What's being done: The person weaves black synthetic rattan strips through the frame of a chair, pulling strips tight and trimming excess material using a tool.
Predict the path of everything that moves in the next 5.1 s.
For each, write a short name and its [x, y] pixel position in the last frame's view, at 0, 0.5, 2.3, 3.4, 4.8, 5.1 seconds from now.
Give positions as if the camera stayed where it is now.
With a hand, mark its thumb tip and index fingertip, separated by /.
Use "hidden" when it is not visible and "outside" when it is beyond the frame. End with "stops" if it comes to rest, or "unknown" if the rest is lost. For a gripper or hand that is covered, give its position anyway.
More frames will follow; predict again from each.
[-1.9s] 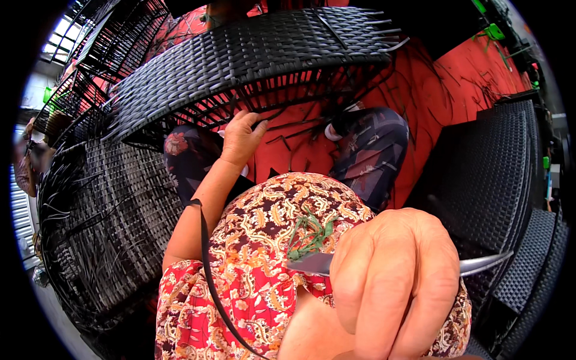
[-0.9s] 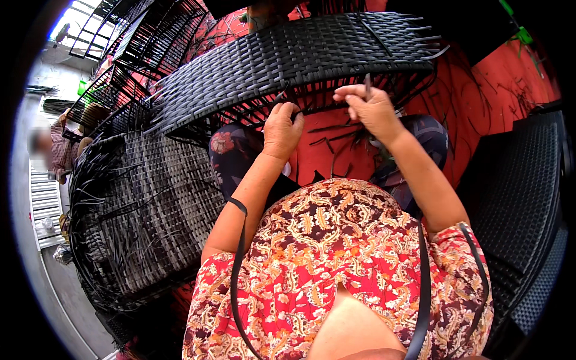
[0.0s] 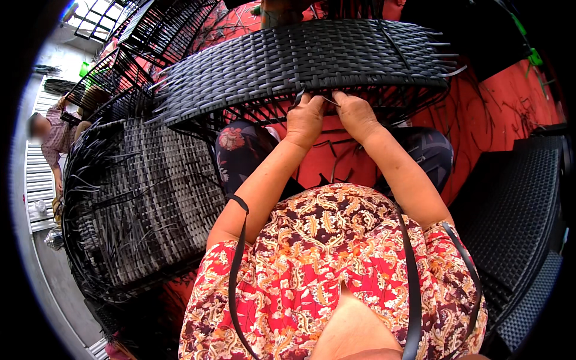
metal weaving knife: [335, 103] [400, 94] [456, 75] [443, 52] [362, 100] [365, 102]
black rattan strip: [303, 94] [356, 95] [377, 76] [379, 70] [337, 99] [340, 98]
left hand: [320, 108]/[323, 102] [306, 115]/[310, 107] [319, 84]/[322, 78] [327, 77]/[324, 71] [328, 110]/[329, 105] [331, 106]/[334, 102]
right hand: [339, 102]/[337, 100] [381, 99]/[390, 105] [434, 67]/[450, 71] [428, 58]/[438, 61] [347, 102]/[343, 98] [348, 105]/[342, 99]

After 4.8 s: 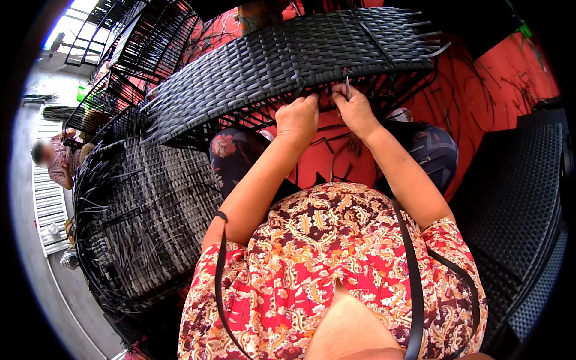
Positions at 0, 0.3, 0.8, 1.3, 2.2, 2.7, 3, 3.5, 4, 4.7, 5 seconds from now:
metal weaving knife: [348, 91] [351, 92] [348, 95] [379, 53] [413, 95] [372, 88] [376, 89] [366, 95] [396, 75] [417, 48] [411, 75]
black rattan strip: [322, 94] [325, 92] [335, 95] [345, 72] [370, 105] [348, 101] [355, 88] [352, 88] [358, 89] [372, 72] [373, 79]
left hand: [314, 105]/[315, 100] [317, 101]/[320, 96] [317, 111]/[328, 96] [295, 53]/[296, 38] [359, 115]/[362, 101] [335, 98]/[337, 94] [349, 95]/[348, 94] [346, 91]/[348, 88] [319, 96]/[330, 84] [337, 76]/[341, 71] [336, 76]/[340, 71]
right hand: [333, 95]/[329, 91] [334, 97]/[328, 93] [345, 96]/[345, 93] [364, 61]/[371, 66] [385, 102]/[381, 104] [355, 91]/[349, 88] [356, 91]/[350, 87] [360, 93]/[355, 82] [378, 84]/[385, 88] [396, 59]/[407, 68] [401, 80]/[409, 82]

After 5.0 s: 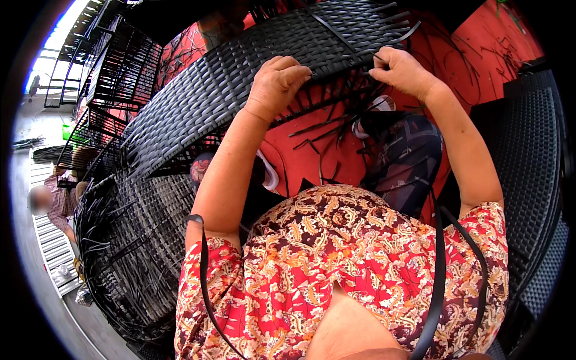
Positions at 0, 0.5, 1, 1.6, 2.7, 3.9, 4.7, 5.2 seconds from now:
metal weaving knife: [383, 62] [350, 96] [331, 96] [329, 95] [348, 75] [374, 75] [345, 81] [365, 78]
black rattan strip: [344, 74] [330, 84] [319, 83] [315, 85] [325, 80] [341, 75] [332, 80] [338, 74]
left hand: [306, 78]/[309, 72] [301, 83]/[313, 75] [300, 81]/[315, 73] [299, 83]/[312, 76] [305, 74]/[301, 73] [330, 81]/[325, 83] [328, 82]/[327, 80] [280, 72]/[282, 65]
right hand: [373, 69]/[382, 69] [350, 100]/[344, 88] [326, 97]/[325, 83] [323, 95]/[319, 88] [336, 82]/[337, 88] [354, 80]/[347, 76] [335, 83]/[330, 75] [352, 79]/[358, 84]

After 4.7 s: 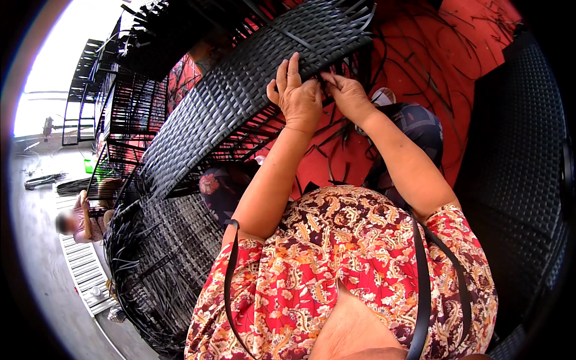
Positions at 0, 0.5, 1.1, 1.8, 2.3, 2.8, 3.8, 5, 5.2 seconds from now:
metal weaving knife: [336, 81] [351, 74] [348, 51] [351, 29] [370, 64] [355, 67] [339, 72] [372, 58] [373, 56]
black rattan strip: [322, 83] [324, 76] [323, 70] [325, 57] [339, 70] [336, 72] [329, 71] [331, 62] [336, 60]
left hand: [317, 86]/[316, 85] [268, 87]/[268, 80] [303, 75]/[302, 71] [305, 62]/[301, 51] [327, 74]/[327, 70] [331, 80]/[328, 83] [323, 80]/[323, 79] [306, 64]/[306, 58] [307, 66]/[307, 60]
right hand: [326, 86]/[320, 78] [339, 79]/[346, 82] [341, 64]/[350, 65] [344, 44]/[353, 40] [350, 71]/[344, 69] [337, 75]/[332, 73] [332, 74]/[330, 72] [352, 63]/[353, 65] [354, 57]/[357, 61]

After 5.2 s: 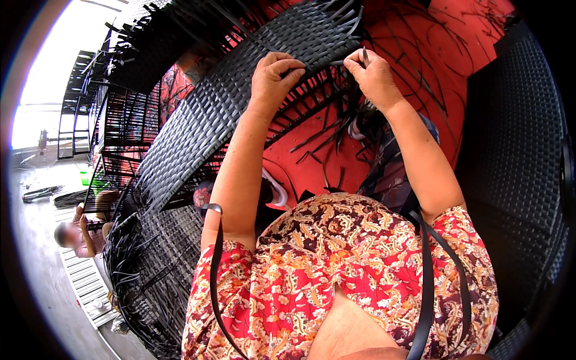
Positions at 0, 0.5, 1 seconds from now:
metal weaving knife: [365, 58] [353, 27] [386, 27]
black rattan strip: [328, 64] [333, 53] [341, 45]
left hand: [300, 71]/[300, 65] [308, 70]/[307, 59] [309, 64]/[309, 53]
right hand: [346, 60]/[349, 64] [341, 36]/[347, 37] [365, 31]/[367, 36]

